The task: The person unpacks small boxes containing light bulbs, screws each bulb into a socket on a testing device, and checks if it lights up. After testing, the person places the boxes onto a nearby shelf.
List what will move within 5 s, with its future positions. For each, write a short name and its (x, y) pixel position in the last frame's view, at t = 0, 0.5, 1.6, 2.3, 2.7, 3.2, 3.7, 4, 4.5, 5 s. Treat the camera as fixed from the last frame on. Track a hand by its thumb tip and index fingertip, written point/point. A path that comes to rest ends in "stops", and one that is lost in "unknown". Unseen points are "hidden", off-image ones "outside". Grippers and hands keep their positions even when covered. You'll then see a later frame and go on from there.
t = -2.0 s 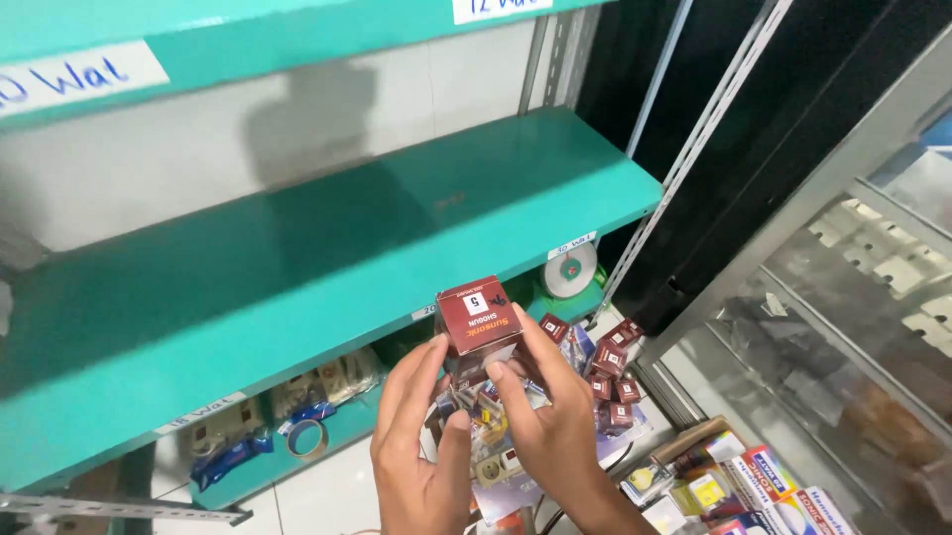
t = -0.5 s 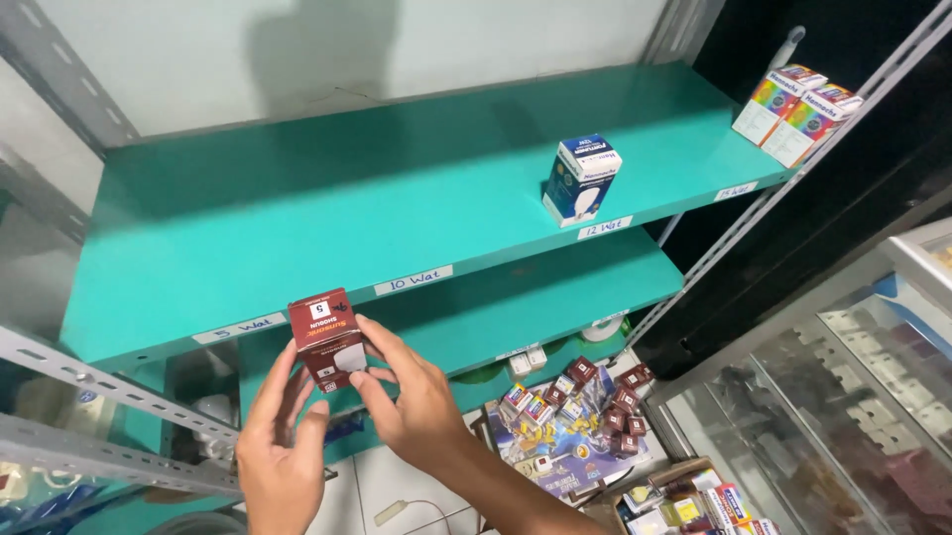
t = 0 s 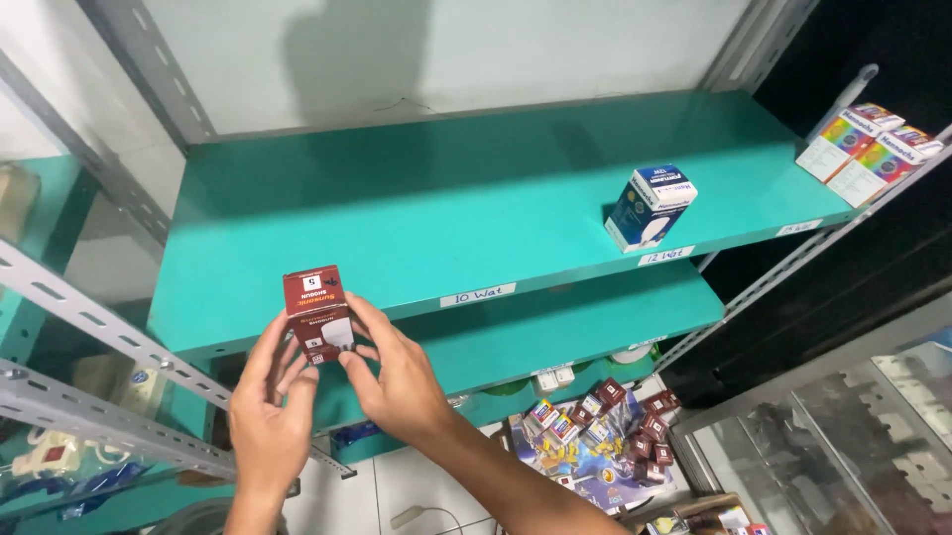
maroon light bulb box: (320, 315) (285, 295) (220, 291) (188, 291) (181, 294) (184, 294) (184, 291) (184, 291) hidden hidden
left hand: (306, 370)/(282, 313) (277, 345)/(252, 295) (220, 334)/(182, 297) (201, 328)/(152, 299) (193, 334)/(138, 304) (189, 337)/(130, 309) (185, 338)/(127, 311) (199, 345)/(166, 331) (487, 419)/(488, 407) (648, 515)/(647, 501)
right hand: (347, 355)/(346, 294) (319, 338)/(310, 276) (278, 345)/(250, 277) (254, 355)/(226, 285) (249, 361)/(220, 291) (257, 360)/(235, 293) (260, 361)/(241, 294) (275, 371)/(252, 308) (513, 431)/(500, 398) (659, 520)/(643, 494)

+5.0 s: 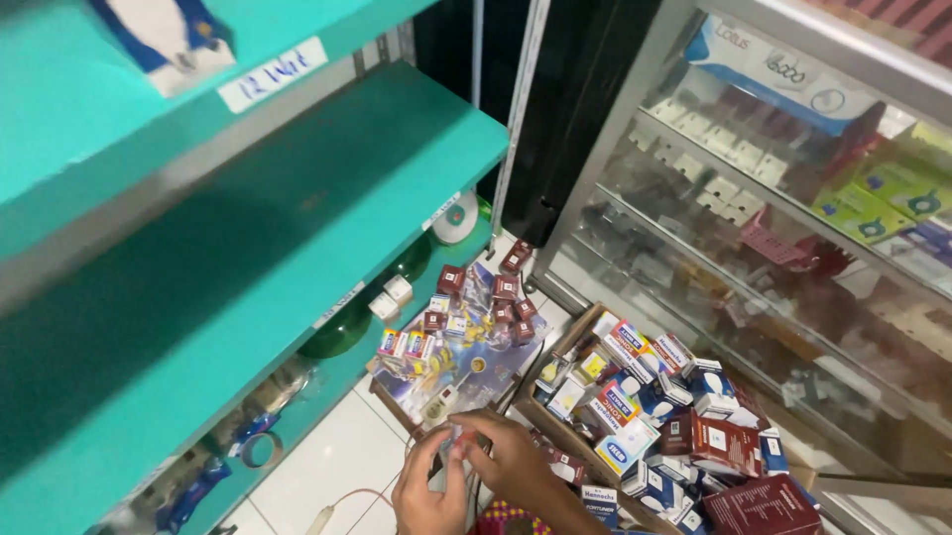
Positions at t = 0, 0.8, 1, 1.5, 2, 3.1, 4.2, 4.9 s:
maroon light bulb box: (522, 331) (523, 329) (523, 325) (532, 364) (521, 386) (522, 398) (510, 393) (524, 396)
left hand: (453, 447)/(447, 431) (522, 404)/(521, 390) (517, 405)/(517, 393) (526, 402)/(518, 379) (524, 407)/(508, 381) (519, 416)/(522, 388) (513, 407)/(507, 381) (520, 417)/(523, 389)
right hand: (470, 443)/(449, 418) (513, 345)/(528, 333) (517, 344)/(526, 331) (524, 379)/(537, 354) (523, 400)/(525, 384) (537, 408)/(526, 393) (517, 417)/(527, 415) (530, 407)/(529, 385)

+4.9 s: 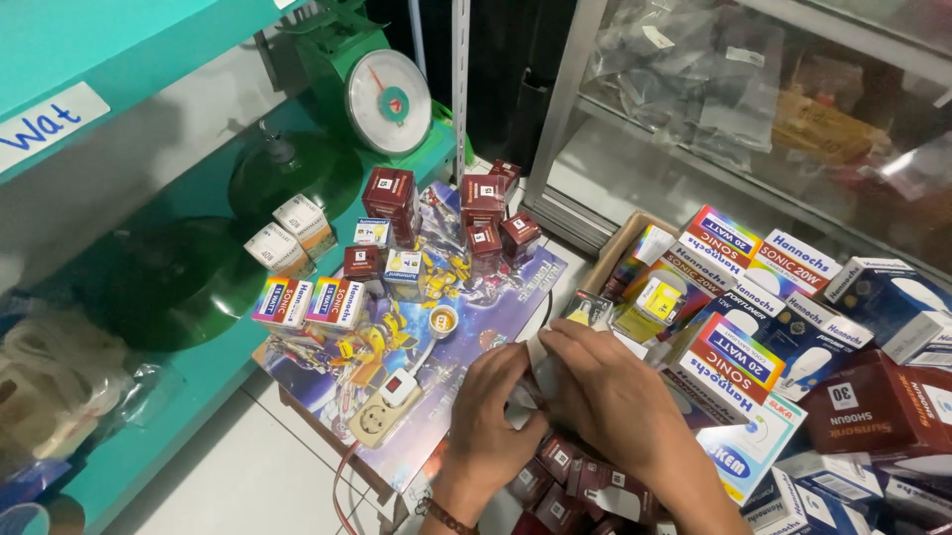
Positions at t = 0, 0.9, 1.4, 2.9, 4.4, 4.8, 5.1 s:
maroon light bulb box: (533, 372) (539, 377) (486, 363) hidden (477, 379) stops
white LED light bulb: hidden (552, 380) (551, 342) (449, 311) stops
left hand: (532, 410)/(533, 349) (534, 411)/(532, 352) (498, 384)/(467, 347) (461, 338)/(436, 313) stops
right hand: (553, 384)/(546, 335) (547, 406)/(555, 381) (571, 368)/(559, 308) (463, 321)/(432, 288) (439, 327)/(433, 282) (434, 325)/(436, 278) (434, 324)/(451, 286)

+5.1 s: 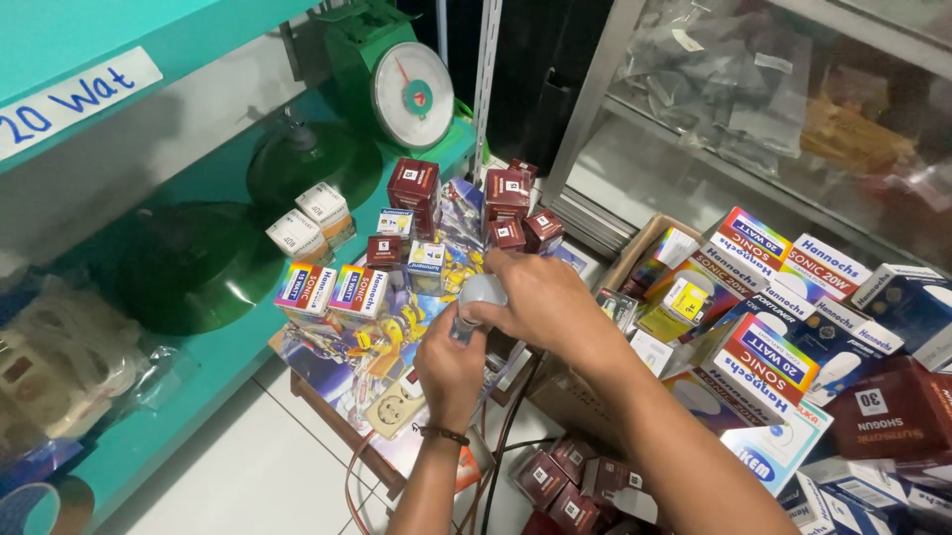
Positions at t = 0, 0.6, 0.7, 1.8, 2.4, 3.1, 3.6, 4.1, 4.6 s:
left hand: (484, 328)/(461, 307) (483, 328)/(462, 306) (482, 332)/(462, 307) (480, 331)/(462, 306) (477, 328)/(464, 306) (414, 366)/(409, 357) (413, 379)/(412, 367) stops
right hand: (470, 312)/(486, 276) (476, 310)/(472, 272) (476, 309)/(476, 279) (476, 330)/(464, 278) (469, 331)/(469, 282) (468, 352)/(488, 361) (446, 348)/(457, 350) (445, 333)/(463, 331) (445, 333)/(459, 336)

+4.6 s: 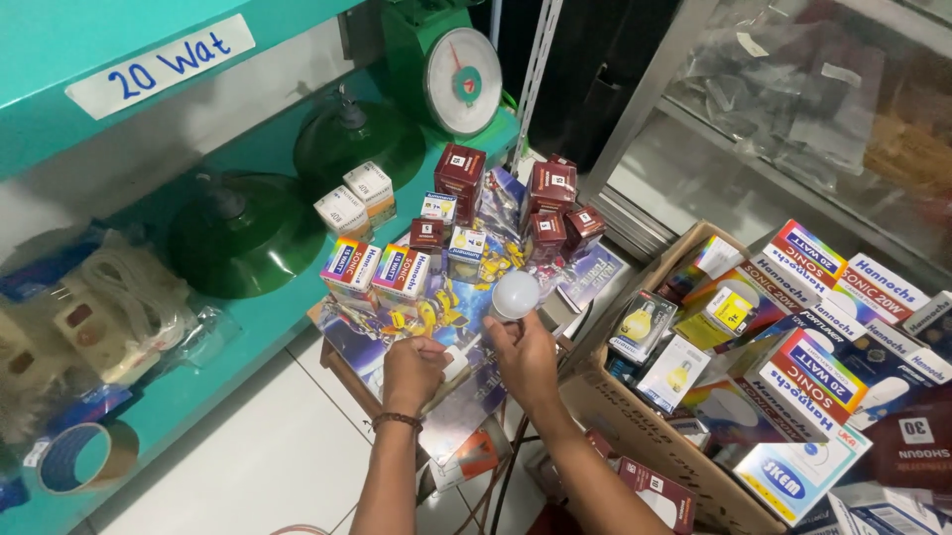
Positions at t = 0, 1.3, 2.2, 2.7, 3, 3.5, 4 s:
left hand: (447, 360)/(446, 352) (447, 365)/(449, 353) (522, 317)/(508, 300) stops
right hand: (487, 321)/(500, 325) (502, 327)/(507, 324) (492, 295)/(531, 271) (512, 305)/(519, 271) (506, 296)/(531, 269) (512, 315)/(510, 258) (516, 314)/(512, 268)

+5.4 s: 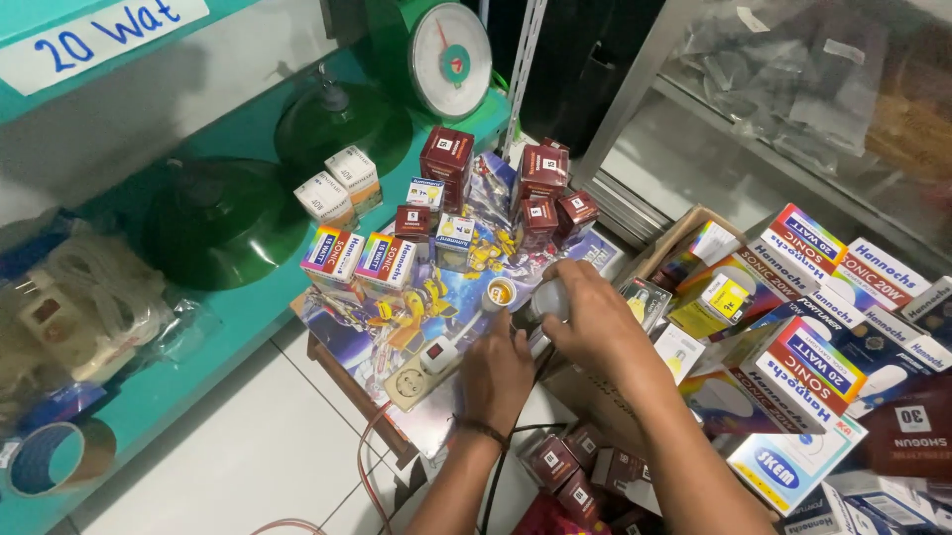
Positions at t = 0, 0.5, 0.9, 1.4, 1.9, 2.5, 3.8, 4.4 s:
white LED light bulb: (547, 303) (544, 313) (547, 319) (532, 323) (529, 327) hidden hidden hidden
left hand: (521, 334)/(509, 315) (511, 325)/(512, 333) (512, 330)/(512, 337) (509, 327)/(511, 337) (514, 329)/(514, 319) (529, 353)/(520, 315) (530, 350)/(515, 316) (525, 362)/(508, 315)
right hand: (549, 323)/(545, 282) (548, 330)/(539, 291) (554, 341)/(541, 306) (533, 347)/(529, 314) (550, 331)/(537, 308) (528, 330)/(536, 278) (532, 348)/(519, 323) (527, 362)/(522, 321)

